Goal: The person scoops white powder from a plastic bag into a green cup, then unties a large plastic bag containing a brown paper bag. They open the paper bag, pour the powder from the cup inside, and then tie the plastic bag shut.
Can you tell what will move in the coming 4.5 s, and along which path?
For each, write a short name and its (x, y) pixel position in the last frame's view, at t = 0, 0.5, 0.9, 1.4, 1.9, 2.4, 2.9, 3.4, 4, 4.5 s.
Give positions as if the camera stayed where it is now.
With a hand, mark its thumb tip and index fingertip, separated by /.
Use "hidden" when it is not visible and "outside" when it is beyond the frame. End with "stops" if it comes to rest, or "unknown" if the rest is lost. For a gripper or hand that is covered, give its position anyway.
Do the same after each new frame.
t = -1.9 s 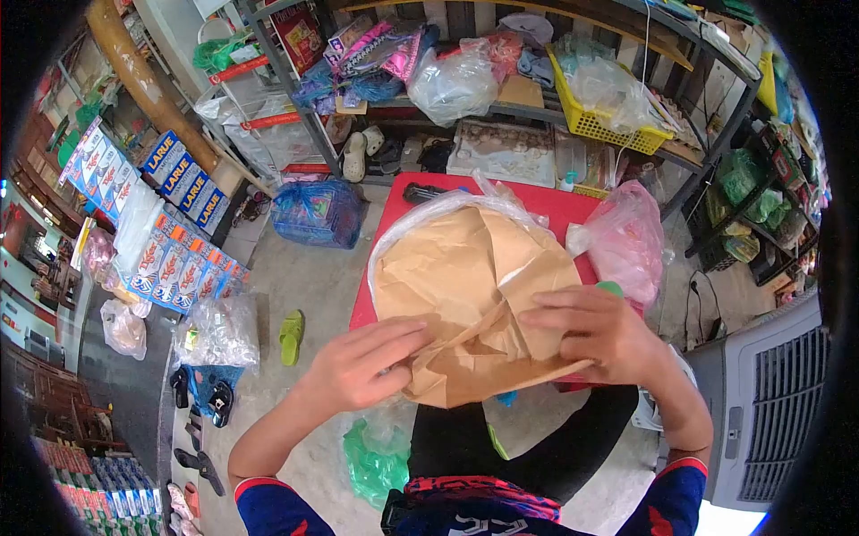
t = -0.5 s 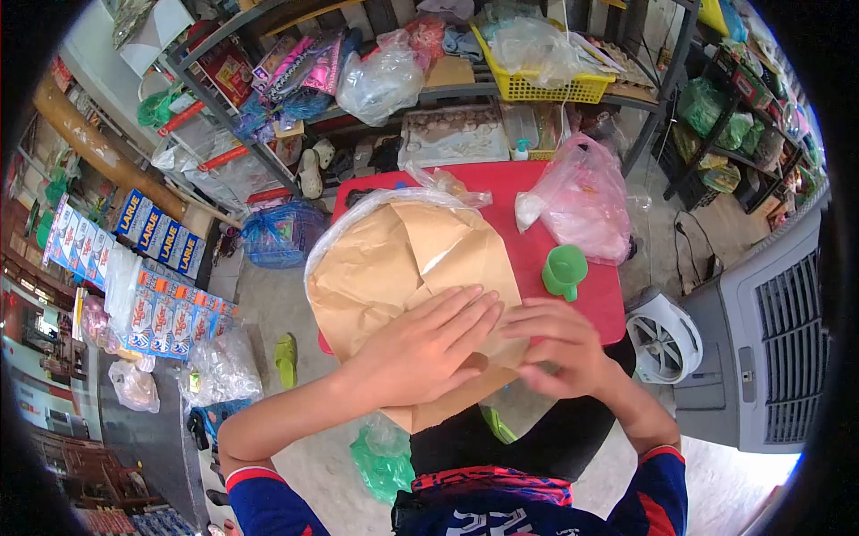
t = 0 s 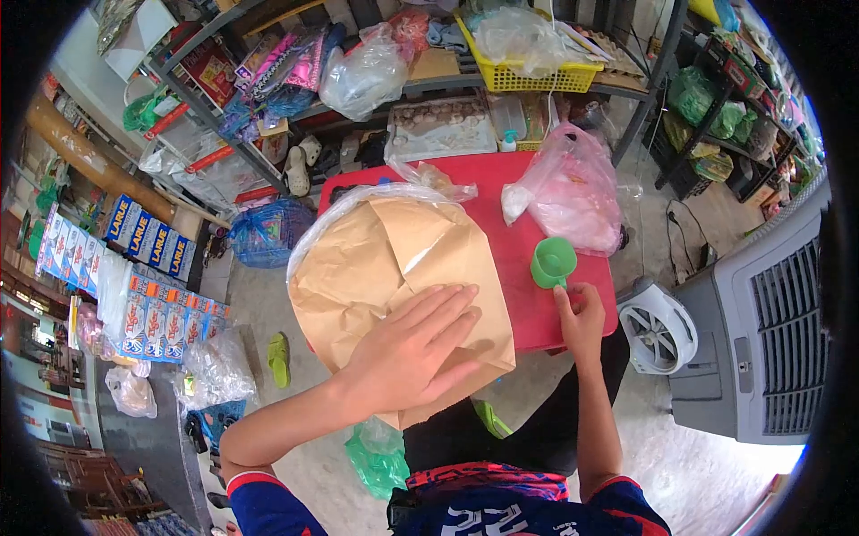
green plastic cup: (553, 263) (561, 249) (485, 194) (472, 218) (472, 224) (463, 227) (470, 228) (478, 232) stops
left hand: (473, 367)/(471, 318) (468, 353)/(468, 322) (466, 353)/(468, 326) (462, 342)/(460, 322) (410, 248)/(391, 259) (409, 234)/(396, 256) (423, 195)/(418, 215) (444, 276)/(417, 282) (435, 261)/(411, 257) (425, 251)/(395, 198)
right hand: (557, 290)/(568, 292) (578, 266)/(572, 272) (525, 205)/(532, 208) (505, 231)/(517, 220) (501, 235)/(507, 223) (492, 237)/(505, 224) (495, 244)/(506, 232) (500, 248)/(510, 239) (508, 249)/(516, 242) (501, 245)/(512, 238)

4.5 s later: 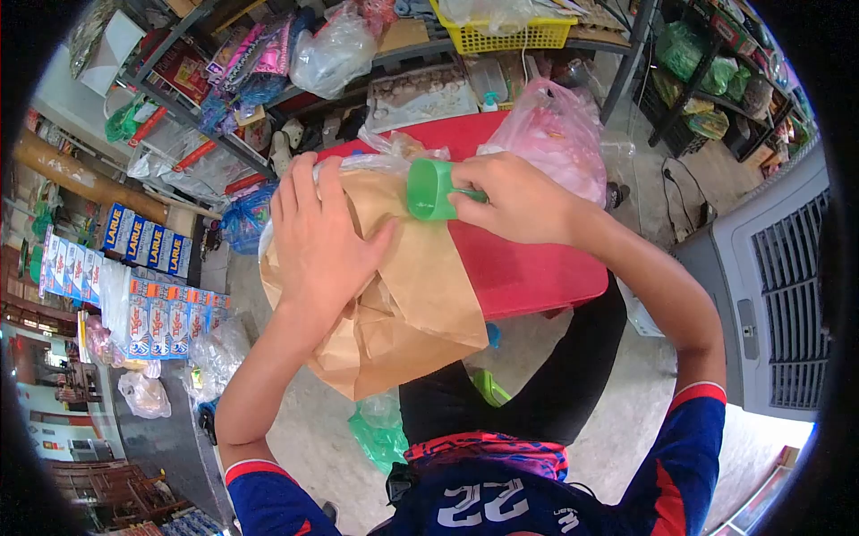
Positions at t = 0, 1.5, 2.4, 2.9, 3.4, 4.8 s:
green plastic cup: (434, 189) (449, 189) (457, 186) (502, 190) (525, 246) (473, 215)
left hand: (381, 217)/(340, 167) (529, 441)/(544, 425) (427, 209)/(434, 189) (429, 217)/(434, 190) (441, 206)/(458, 182) (488, 317)/(490, 292)
right hand: (459, 204)/(472, 195) (475, 206)/(485, 207) (482, 202)/(494, 209) (531, 206)/(539, 217) (543, 263)/(549, 268) (490, 230)/(497, 233)

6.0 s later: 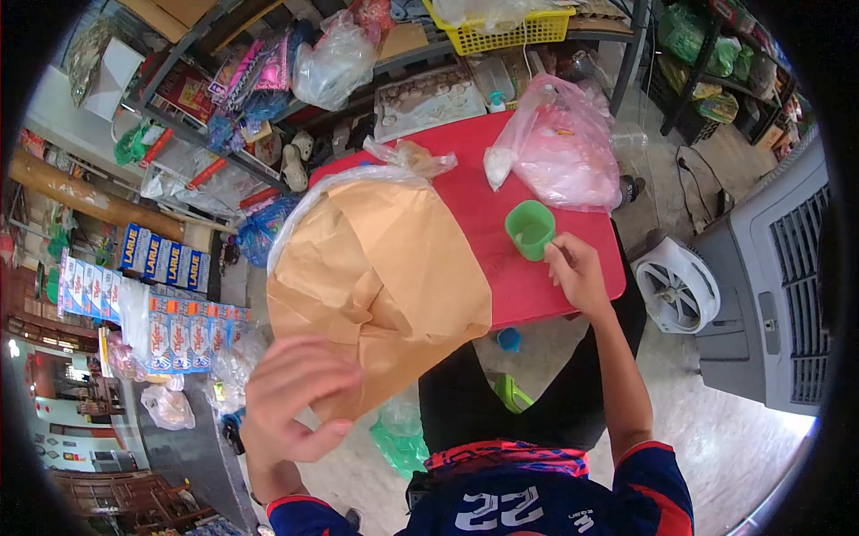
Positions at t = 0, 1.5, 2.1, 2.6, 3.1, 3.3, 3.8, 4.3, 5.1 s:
large brown paper bag with white plastic outer sack: (373, 281) (335, 290) (320, 290) (331, 291) (337, 293) (338, 293) (341, 293) (338, 294) (345, 293)
green plastic cup: (532, 229) (437, 304) stops
left hand: (363, 428)/(350, 376) (325, 338)/(313, 327) (294, 353)/(280, 350) (330, 376)/(314, 366) (350, 384)/(333, 370) (330, 387)/(321, 380) (314, 397)/(303, 390) (300, 398)/(289, 393) (300, 399)/(291, 387)
right hand: (546, 248)/(546, 260) (392, 224)/(414, 214) (387, 183)/(423, 169) (392, 153)/(425, 139) (391, 222)/(385, 209) (419, 215)/(401, 199) (431, 224)/(402, 210) (435, 222)/(409, 209) (458, 258)/(425, 223)

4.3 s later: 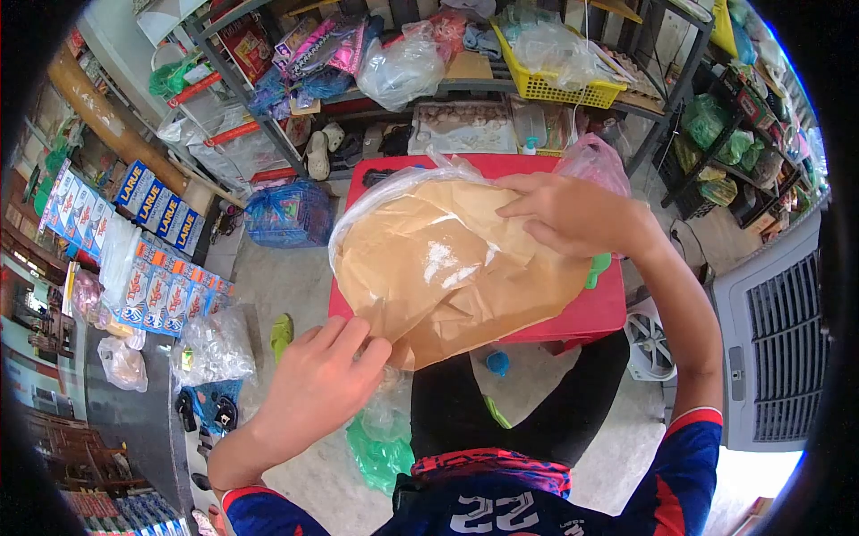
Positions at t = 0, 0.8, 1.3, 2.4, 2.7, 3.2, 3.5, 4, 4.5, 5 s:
left hand: (371, 367)/(368, 358) (367, 369)/(369, 353) (355, 363)/(358, 351) (335, 346)/(339, 336) (340, 344)/(344, 331) (454, 454)/(459, 382) (426, 324)/(454, 292) (392, 263)/(401, 230) (396, 271)/(395, 238) (400, 271)/(397, 242)
right hand: (534, 227)/(508, 213) (537, 262)/(515, 228) (527, 272)/(506, 240) (528, 273)/(507, 248) (526, 271)/(507, 249) (525, 272)/(508, 252) stops

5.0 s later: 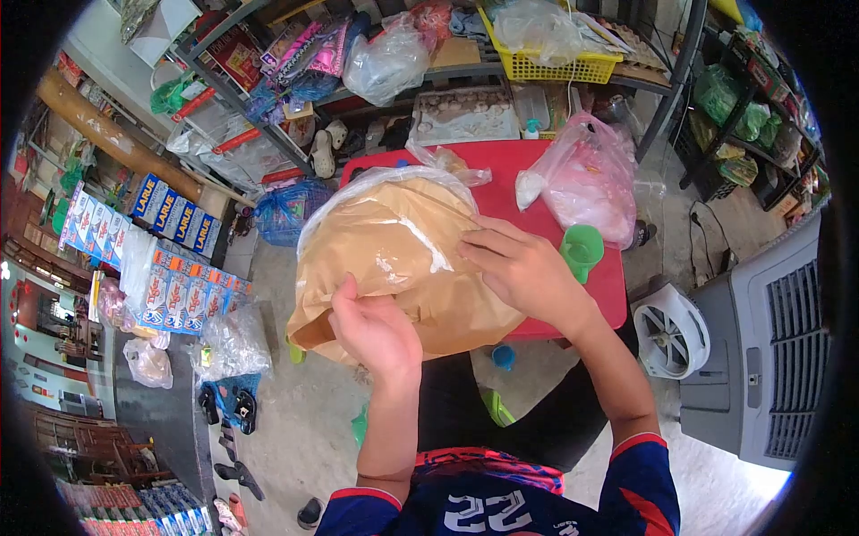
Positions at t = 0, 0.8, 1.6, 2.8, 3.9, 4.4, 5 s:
large brown paper bag with white plastic outer sack: (403, 264) (400, 262) (408, 270) (407, 273) (412, 288) (394, 287) (383, 274)
left hand: (338, 278)/(340, 249) (335, 259)/(333, 231) (355, 299)/(337, 270) (343, 383)/(321, 307) (385, 199)/(391, 180) (382, 180)/(387, 174) (376, 160)/(383, 154)
right hand: (487, 275)/(470, 252) (487, 271)/(468, 250) (432, 209)/(443, 191) (404, 180)/(407, 174) (410, 193)/(406, 188) (468, 293)/(440, 262) (432, 291)/(413, 258)

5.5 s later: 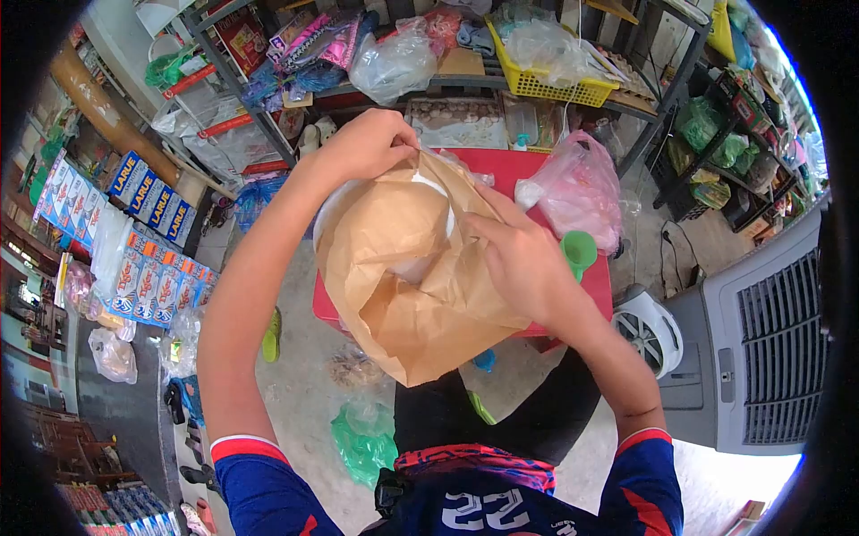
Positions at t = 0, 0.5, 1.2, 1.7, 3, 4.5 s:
large brown paper bag with white plastic outer sack: (416, 265) (431, 259) (436, 267) (423, 249) (418, 247) (421, 241)
left hand: (409, 153)/(412, 150) (409, 156)/(413, 151) (433, 228)/(402, 184) (375, 276)/(373, 265) (380, 204)/(370, 147) (374, 201)/(395, 166)
right hand: (487, 253)/(477, 225) (450, 178)/(472, 170) (449, 188)/(450, 179) (433, 179)/(441, 175) (425, 165)/(430, 157) (424, 151)/(430, 143)

